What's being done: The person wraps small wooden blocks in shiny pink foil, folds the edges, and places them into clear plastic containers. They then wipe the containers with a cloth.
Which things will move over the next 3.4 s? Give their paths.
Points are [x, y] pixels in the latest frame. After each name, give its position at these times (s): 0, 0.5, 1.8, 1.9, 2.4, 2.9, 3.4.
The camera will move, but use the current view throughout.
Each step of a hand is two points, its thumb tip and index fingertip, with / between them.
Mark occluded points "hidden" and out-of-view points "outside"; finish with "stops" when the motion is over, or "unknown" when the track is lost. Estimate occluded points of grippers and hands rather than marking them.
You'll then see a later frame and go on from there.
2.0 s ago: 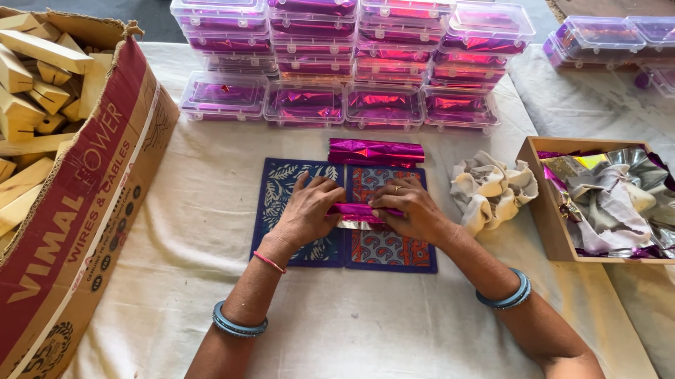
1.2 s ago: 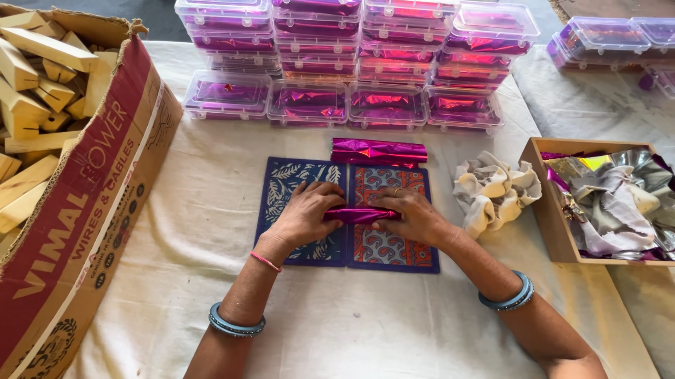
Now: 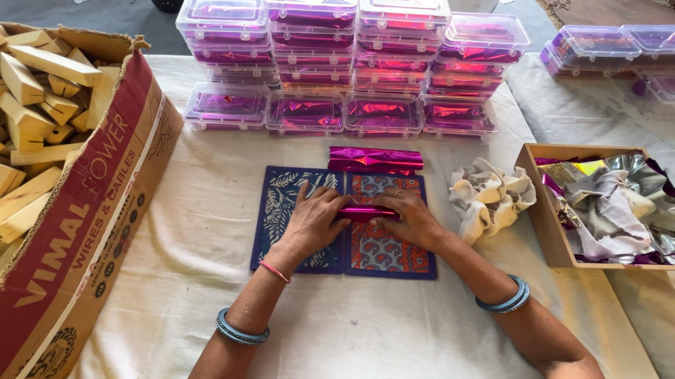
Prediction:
shiny pink foil roll: [359, 212] [290, 173] [267, 158] stops
off-white cloth rag: [489, 197] [489, 197] [489, 197] [489, 197] [489, 197] [494, 211] [501, 219]
left hand: [349, 224]/[349, 197] [280, 182]/[279, 170] [336, 234]/[338, 204] stops
right hand: [373, 223]/[373, 203] [378, 205]/[380, 175] [378, 209]/[381, 185] [383, 213]/[384, 196] [433, 242]/[434, 222] [490, 220]/[494, 207] [493, 251]/[501, 222]

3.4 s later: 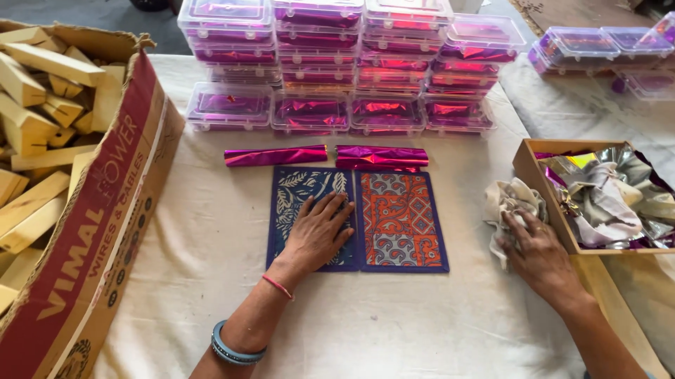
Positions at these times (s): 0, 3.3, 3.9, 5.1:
off-white cloth rag: [512, 211] [504, 183] [504, 184] [388, 183]
clear plastic hinged container: hidden hidden [397, 225] [373, 224]
right hand: [500, 242]/[507, 214] [478, 189]/[476, 171] [482, 188]/[481, 173] [380, 207]/[383, 191]

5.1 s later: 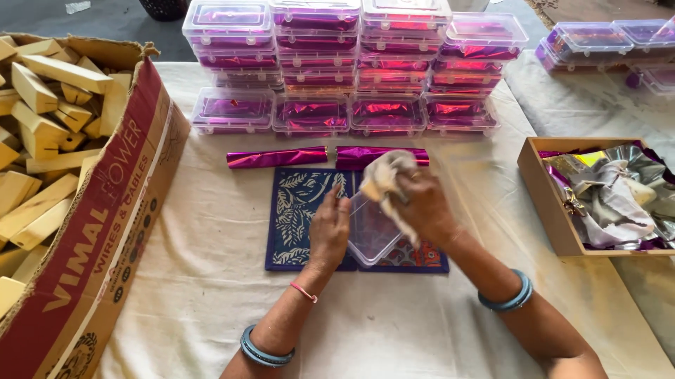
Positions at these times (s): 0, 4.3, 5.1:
off-white cloth rag: [388, 181] [420, 190] [419, 188]
right hand: [384, 206]/[387, 190] [417, 196]/[426, 194] [416, 196]/[425, 194]

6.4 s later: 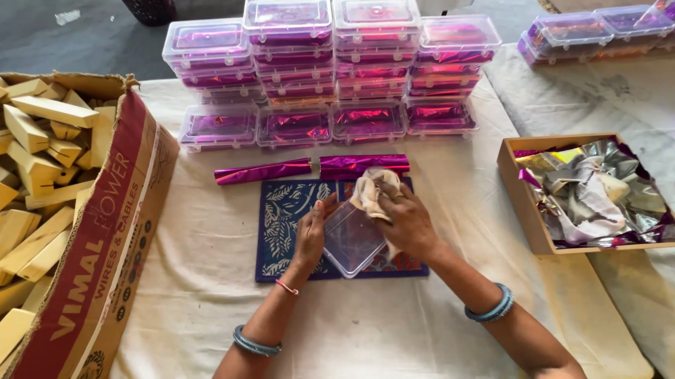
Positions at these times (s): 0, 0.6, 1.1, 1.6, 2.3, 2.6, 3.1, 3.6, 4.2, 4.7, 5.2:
off-white cloth rag: [374, 196] [395, 201] [388, 201] [409, 199] [391, 217] [403, 210] [426, 196] [404, 220] [387, 225] [357, 257] [366, 273]
clear plastic hinged container: [356, 234] [362, 230] [356, 226] [356, 251] [344, 212] [354, 219] [353, 213] [351, 205] [359, 201] [357, 198] [359, 212]
left hand: [321, 203]/[333, 195] [338, 214]/[334, 197] [330, 213]/[349, 207] [336, 223]/[356, 212] [323, 217]/[299, 196] [310, 210]/[312, 187] [312, 209]/[324, 197] [312, 212]/[316, 199] [333, 217]/[337, 210] [330, 216]/[330, 205] [326, 217]/[325, 207]
right hand: [374, 214]/[380, 194] [391, 211]/[402, 202] [390, 228]/[397, 211] [409, 224]/[427, 204] [380, 234]/[394, 208] [396, 222]/[396, 210] [416, 208]/[417, 194] [393, 231]/[401, 211] [384, 246]/[386, 215] [359, 279]/[344, 261] [371, 289]/[373, 269]

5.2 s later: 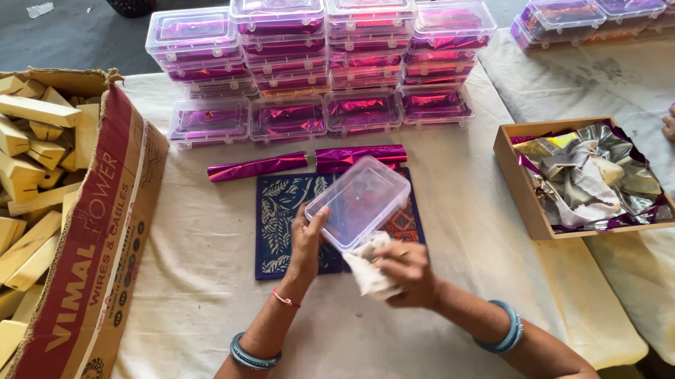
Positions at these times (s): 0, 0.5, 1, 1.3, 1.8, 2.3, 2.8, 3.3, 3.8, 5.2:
off-white cloth rag: [371, 266] [422, 196] [420, 199] [435, 189] [378, 176] [362, 172] [356, 215] [367, 190] [376, 184] [341, 208]
clear plastic hinged container: [360, 203] [365, 215] [370, 211] [366, 220] [364, 225] [368, 224] [363, 223] [366, 229] [362, 229] [344, 189]
left hand: [327, 209]/[325, 199] [368, 263]/[358, 201] [369, 253]/[355, 211] [344, 216]/[332, 203] [308, 198]/[333, 200] [307, 200]/[336, 182] [315, 206]/[340, 186] [319, 206]/[342, 189] [320, 205]/[343, 189] [324, 205]/[331, 189]
right hand: [377, 282]/[378, 262] [421, 198]/[425, 190] [416, 202]/[418, 192] [433, 190]/[439, 185] [375, 209]/[370, 193] [355, 215]/[350, 184] [351, 253]/[347, 227] [354, 221]/[358, 187] [372, 204]/[375, 171] [334, 256]/[324, 240]

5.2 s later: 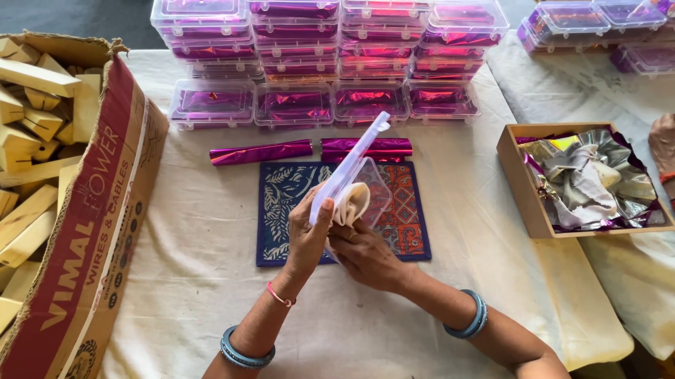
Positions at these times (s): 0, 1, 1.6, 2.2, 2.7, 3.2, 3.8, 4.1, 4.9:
off-white cloth rag: [346, 203] [351, 238] [346, 234] [379, 213] [381, 213] [351, 237] [359, 211] [370, 207] [397, 204]
clear plastic hinged container: [353, 184] [342, 183] [349, 180] [358, 193] [368, 196] [356, 184] [329, 183] [332, 185] [338, 186]
left hand: [333, 199]/[339, 183] [317, 199]/[333, 187] [325, 200]/[340, 189] [338, 207]/[342, 209] [347, 215]/[349, 204] [333, 210]/[336, 214] [306, 191]/[324, 186] [310, 193]/[326, 186] [314, 194]/[325, 184]
right hand: [337, 252]/[328, 235] [353, 237]/[342, 222] [338, 255]/[328, 229] [364, 236]/[368, 213] [361, 230]/[362, 214] [335, 277]/[327, 259] [351, 234]/[342, 192] [368, 212]/[381, 172] [411, 195]/[399, 181]

